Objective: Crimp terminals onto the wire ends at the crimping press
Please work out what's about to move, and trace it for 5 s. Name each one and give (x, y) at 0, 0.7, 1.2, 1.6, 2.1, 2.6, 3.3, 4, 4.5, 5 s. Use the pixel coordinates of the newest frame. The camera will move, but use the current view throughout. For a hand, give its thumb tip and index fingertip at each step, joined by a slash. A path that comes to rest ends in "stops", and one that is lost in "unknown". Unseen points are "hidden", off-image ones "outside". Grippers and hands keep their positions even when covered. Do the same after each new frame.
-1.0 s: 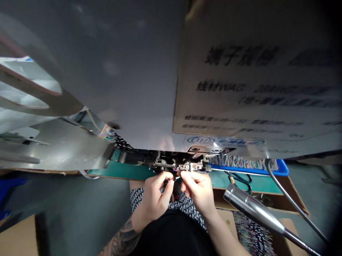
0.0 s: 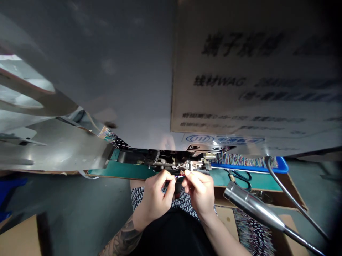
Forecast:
right hand: (184, 169)/(183, 185) (186, 171)/(184, 180) (185, 169)/(184, 182) (186, 172)/(185, 180) (182, 173)/(182, 180) (185, 168)/(187, 184) (180, 172)/(183, 189) (184, 166)/(185, 186) (183, 169)/(183, 182) (186, 170)/(186, 179)

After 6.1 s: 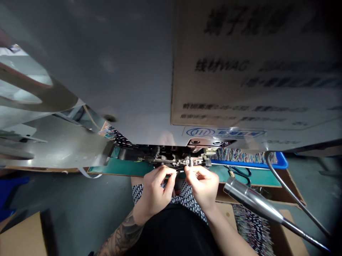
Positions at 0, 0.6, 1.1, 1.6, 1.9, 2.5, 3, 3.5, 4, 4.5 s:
short black-sleeved multicolour wire harness: (177, 172) (176, 171) (178, 178) (178, 173) (177, 173) (177, 173) (178, 183) (178, 191) (179, 200) (180, 199)
left hand: (173, 174)/(176, 176) (172, 174)/(175, 175) (174, 179)/(177, 183) (174, 176)/(178, 177) (173, 176)/(177, 177) (173, 175)/(177, 176) (175, 186)/(177, 189) (175, 193)/(176, 198) (175, 201)/(179, 204) (175, 202)/(178, 202)
right hand: (186, 166)/(186, 176) (184, 164)/(186, 180) (183, 169)/(183, 178) (187, 166)/(189, 177) (186, 165)/(188, 179) (185, 164)/(190, 180) (182, 176)/(184, 183) (182, 184)/(181, 191) (191, 187)/(187, 201) (190, 189)/(184, 193)

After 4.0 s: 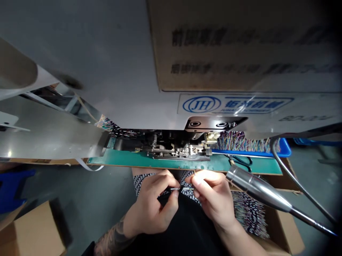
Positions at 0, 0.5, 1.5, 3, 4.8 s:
short black-sleeved multicolour wire harness: (178, 188) (179, 188) (181, 186) (185, 178) hidden
left hand: (174, 190)/(178, 192) (174, 190)/(177, 191) (178, 186)/(176, 188) (189, 182)/(186, 183) unknown
right hand: (190, 176)/(186, 189) (190, 178)/(184, 181) (195, 177)/(183, 175) (187, 191)/(189, 190) unknown

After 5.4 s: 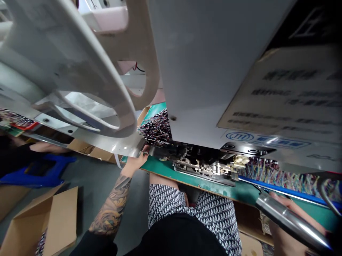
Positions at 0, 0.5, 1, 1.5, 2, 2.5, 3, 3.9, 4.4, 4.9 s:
short black-sleeved multicolour wire harness: hidden (184, 187) (199, 191) (201, 184) (201, 178) (198, 178) (198, 180) (198, 178) stops

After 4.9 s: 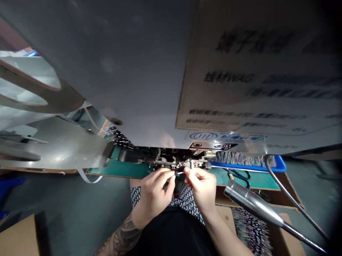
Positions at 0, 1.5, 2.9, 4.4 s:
short black-sleeved multicolour wire harness: (177, 174) (180, 190) (177, 174) (178, 174)
left hand: (172, 176)/(176, 174) (179, 187)/(183, 190) (173, 177)/(177, 177) (173, 176)/(177, 176)
right hand: (185, 167)/(186, 181) (179, 190)/(181, 200) (185, 167)/(187, 183) (185, 168)/(186, 184)

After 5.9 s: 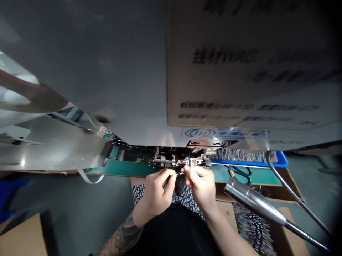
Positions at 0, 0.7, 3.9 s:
left hand: (173, 175)/(176, 181) (172, 175)/(175, 179) (157, 186)/(158, 191)

